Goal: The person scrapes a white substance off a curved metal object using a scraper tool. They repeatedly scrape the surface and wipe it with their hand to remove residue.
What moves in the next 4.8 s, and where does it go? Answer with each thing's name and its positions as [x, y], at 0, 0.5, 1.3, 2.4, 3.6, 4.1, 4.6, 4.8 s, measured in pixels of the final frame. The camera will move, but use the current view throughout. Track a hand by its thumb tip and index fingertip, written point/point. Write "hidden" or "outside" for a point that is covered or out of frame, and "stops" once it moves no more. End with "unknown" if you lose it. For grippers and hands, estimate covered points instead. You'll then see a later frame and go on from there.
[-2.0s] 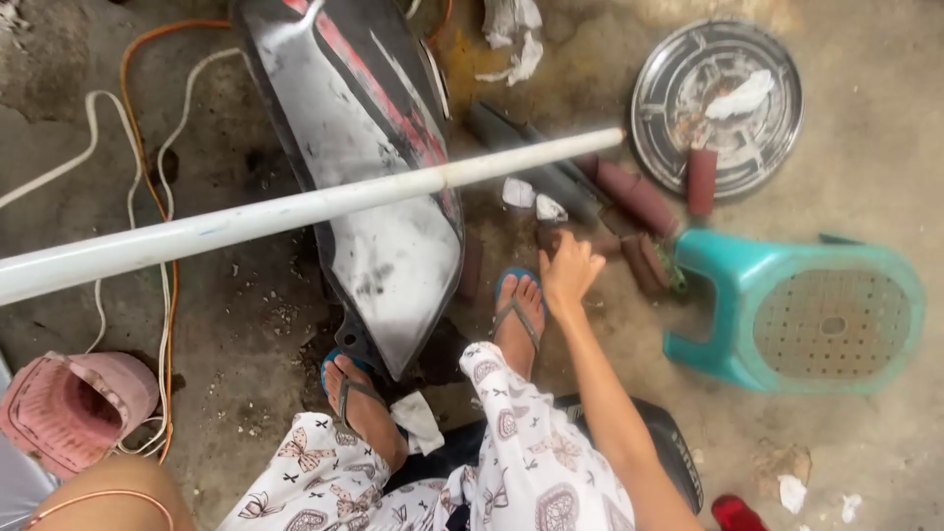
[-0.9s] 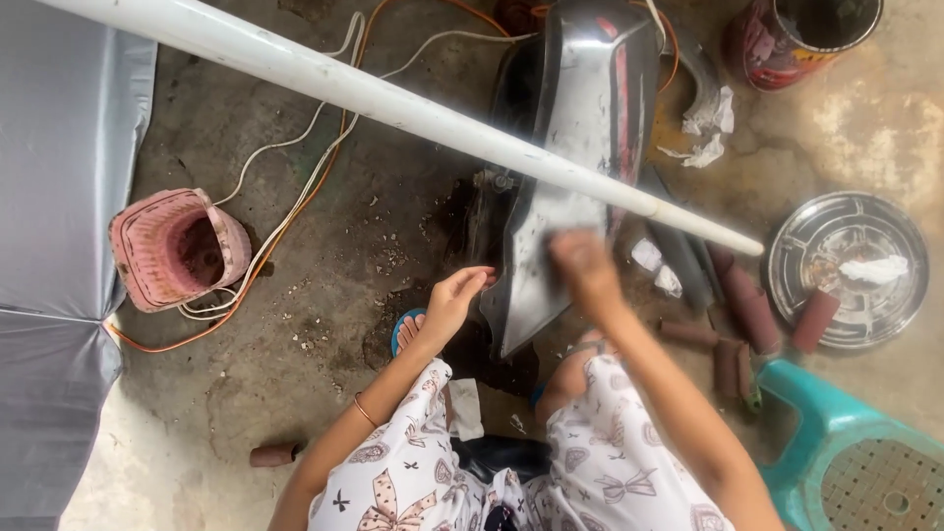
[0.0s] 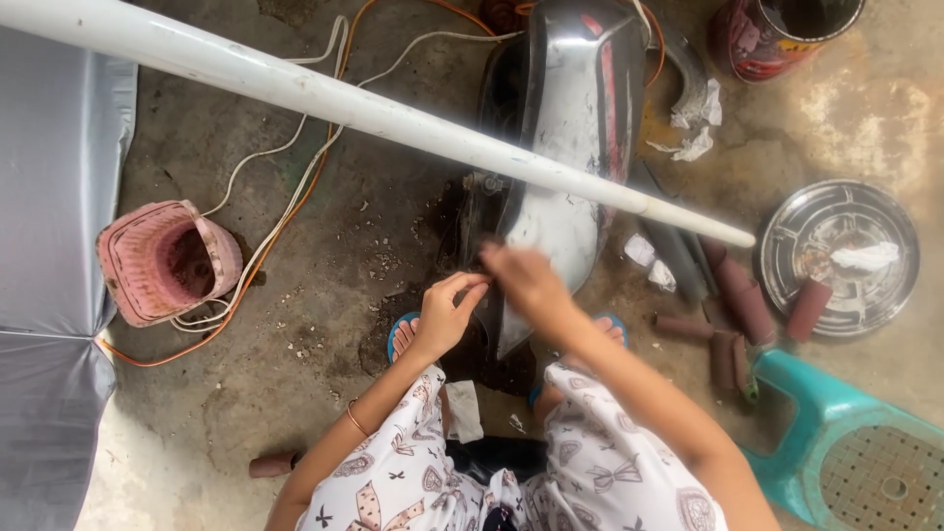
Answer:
brown sandpaper piece: [493, 249] [588, 214] [632, 232] [518, 249] [517, 254] [544, 185] [527, 196] [544, 158]
left hand: [483, 284]/[493, 282] [478, 282]/[485, 280] [475, 284]/[483, 280] [470, 269]/[485, 283] [470, 268]/[473, 304] stops
right hand: [503, 258]/[503, 249] [567, 238]/[561, 220] [610, 246]/[612, 228] [498, 296]/[502, 259] [491, 319]/[498, 257] [494, 222]/[517, 167] [489, 259]/[512, 195] [496, 215]/[519, 148]

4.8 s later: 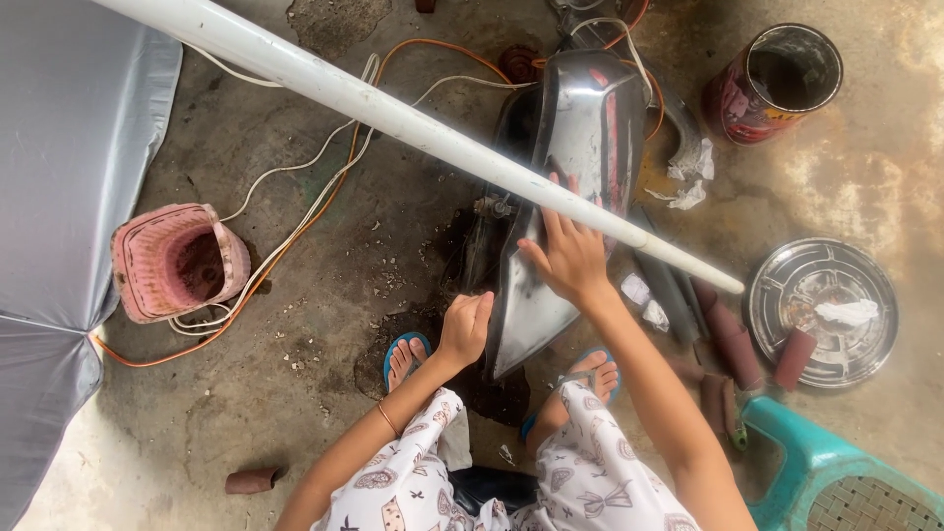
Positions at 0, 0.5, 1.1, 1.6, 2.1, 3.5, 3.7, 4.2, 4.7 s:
silver motorcycle fuel tank: [568, 204] [566, 197] [568, 205] [575, 227] [577, 213] [570, 204] stops
brown sandpaper piece: [562, 199] [527, 260] [532, 251] [537, 278] [537, 270] [543, 247] [535, 273] [542, 227] [553, 218]
left hand: [487, 293]/[485, 327] [489, 290]/[489, 326] [493, 291]/[488, 325] [496, 300]/[485, 331] [505, 300]/[499, 333] [505, 258]/[499, 285] [507, 258]/[496, 288] [498, 283]/[492, 311] [490, 283]/[485, 319]
right hand: [516, 246]/[539, 189] [501, 334]/[517, 261] [502, 321]/[522, 252] [507, 351]/[526, 280] [514, 354]/[528, 276] [503, 313]/[533, 247] [499, 335]/[527, 271] [502, 289]/[531, 228] [515, 264]/[541, 210]

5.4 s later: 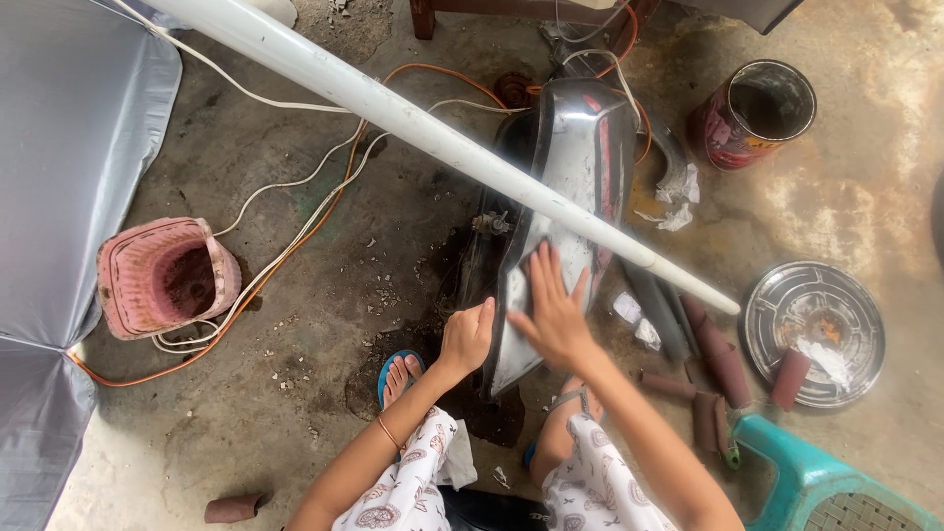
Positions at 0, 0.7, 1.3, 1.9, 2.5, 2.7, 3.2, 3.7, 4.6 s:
brown sandpaper piece: [541, 254] [533, 283] [532, 280] [563, 230] [554, 229] [549, 227] [524, 252] [507, 271] [514, 246]
right hand: [504, 310]/[532, 251] [498, 356]/[523, 288] [496, 355]/[525, 282] [519, 274]/[548, 220] [513, 282]/[536, 223] [505, 288]/[532, 226] [495, 319]/[512, 253] [513, 311]/[510, 261] [525, 283]/[515, 256]

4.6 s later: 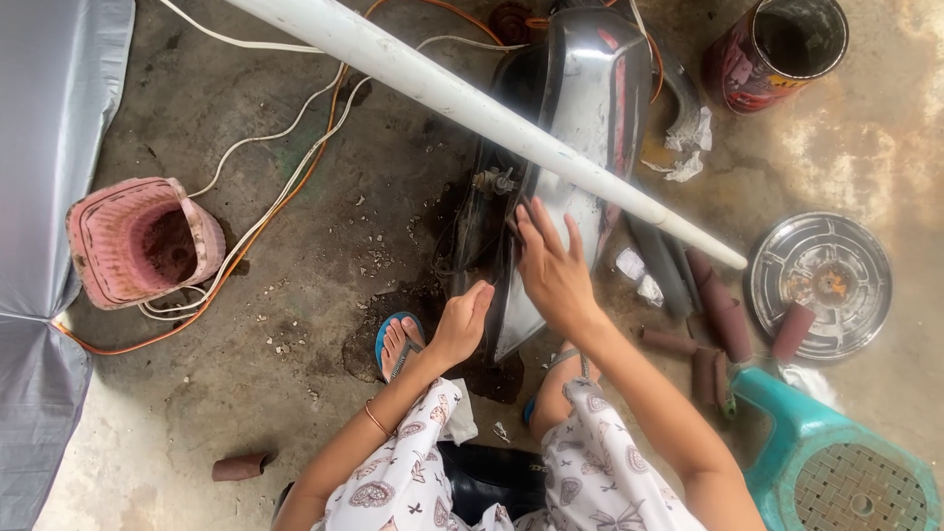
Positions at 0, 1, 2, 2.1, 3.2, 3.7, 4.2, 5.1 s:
silver motorcycle fuel tank: [568, 173] [580, 217] stops
brown sandpaper piece: [524, 221] [507, 258] [614, 325] stops
green-handled metal scraper: [729, 404] [729, 404] [729, 404] [729, 404] [729, 404] [729, 404] [734, 383] [878, 422]
left hand: [486, 284]/[486, 317] [489, 280]/[473, 260] [657, 390]/[666, 352] [653, 387]/[660, 349] [607, 350]/[605, 317] [607, 358]/[605, 324] [607, 360]/[606, 326] [502, 275]/[516, 265]
right hand: [532, 250]/[522, 221] [528, 287]/[526, 259] [688, 406]/[727, 386] [690, 402]/[725, 387] [707, 377]/[703, 383] [698, 396]/[682, 380] [643, 378]/[668, 382] [828, 437]/[873, 387]

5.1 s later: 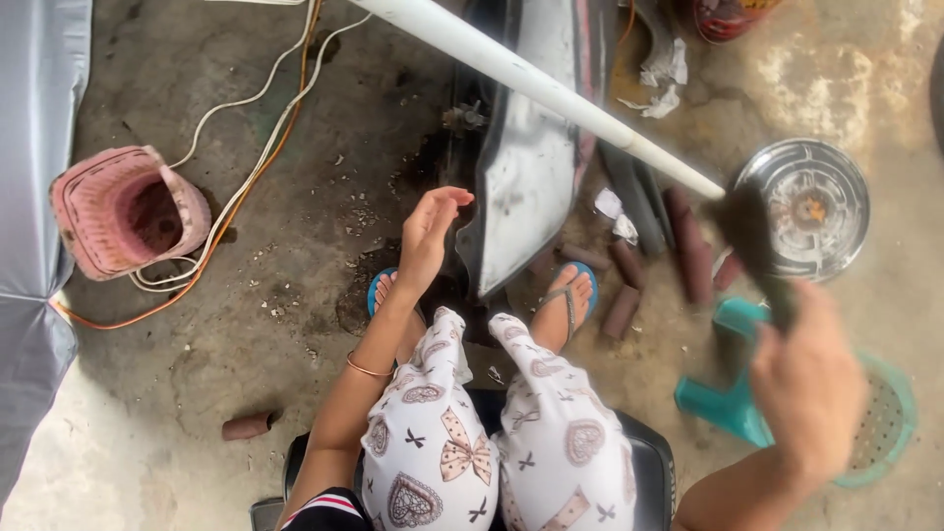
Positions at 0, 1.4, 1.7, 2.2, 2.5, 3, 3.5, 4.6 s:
green-handled metal scraper: [755, 248] [514, 156] [512, 156] [505, 152] [518, 84] [519, 94] [513, 145] [574, 163]
left hand: [451, 207]/[467, 196] [450, 256]/[454, 247] [451, 256]/[455, 247] [450, 218]/[462, 218] [452, 213]/[463, 224] [453, 209]/[456, 229] [450, 211]/[454, 233] [448, 213]/[454, 239]
right hand: [777, 331]/[817, 276] [550, 212]/[554, 174] [549, 209]/[553, 170] [518, 207]/[528, 166] [515, 152]/[530, 114] [518, 160]/[534, 118] [521, 206]/[534, 173] [566, 210]/[576, 183]

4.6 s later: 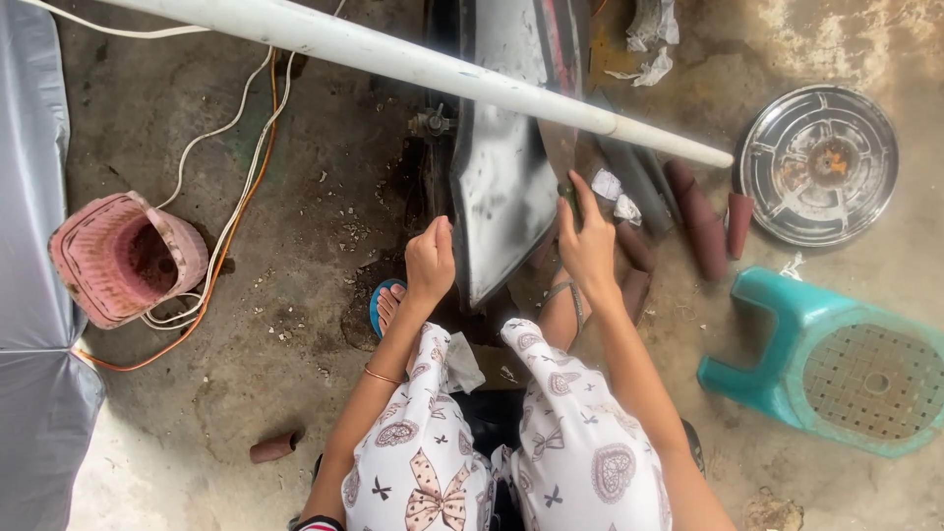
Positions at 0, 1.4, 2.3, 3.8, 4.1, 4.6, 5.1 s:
silver motorcycle fuel tank: [506, 125] [499, 125] [499, 116] [494, 114] [488, 122] [489, 117] [489, 111]
green-handled metal scraper: [561, 155] [554, 121] [545, 93] [570, 174] [543, 173] [547, 163] [551, 156]
left hand: [440, 220]/[451, 244] [428, 214]/[428, 255] [424, 213]/[421, 260] [387, 187]/[378, 221] stops
right hand: [560, 203]/[569, 172] [565, 173]/[569, 139] [547, 147]/[557, 144] [621, 187]/[616, 179] [603, 161]/[588, 163] [592, 150]/[579, 150] [600, 162]/[596, 156]

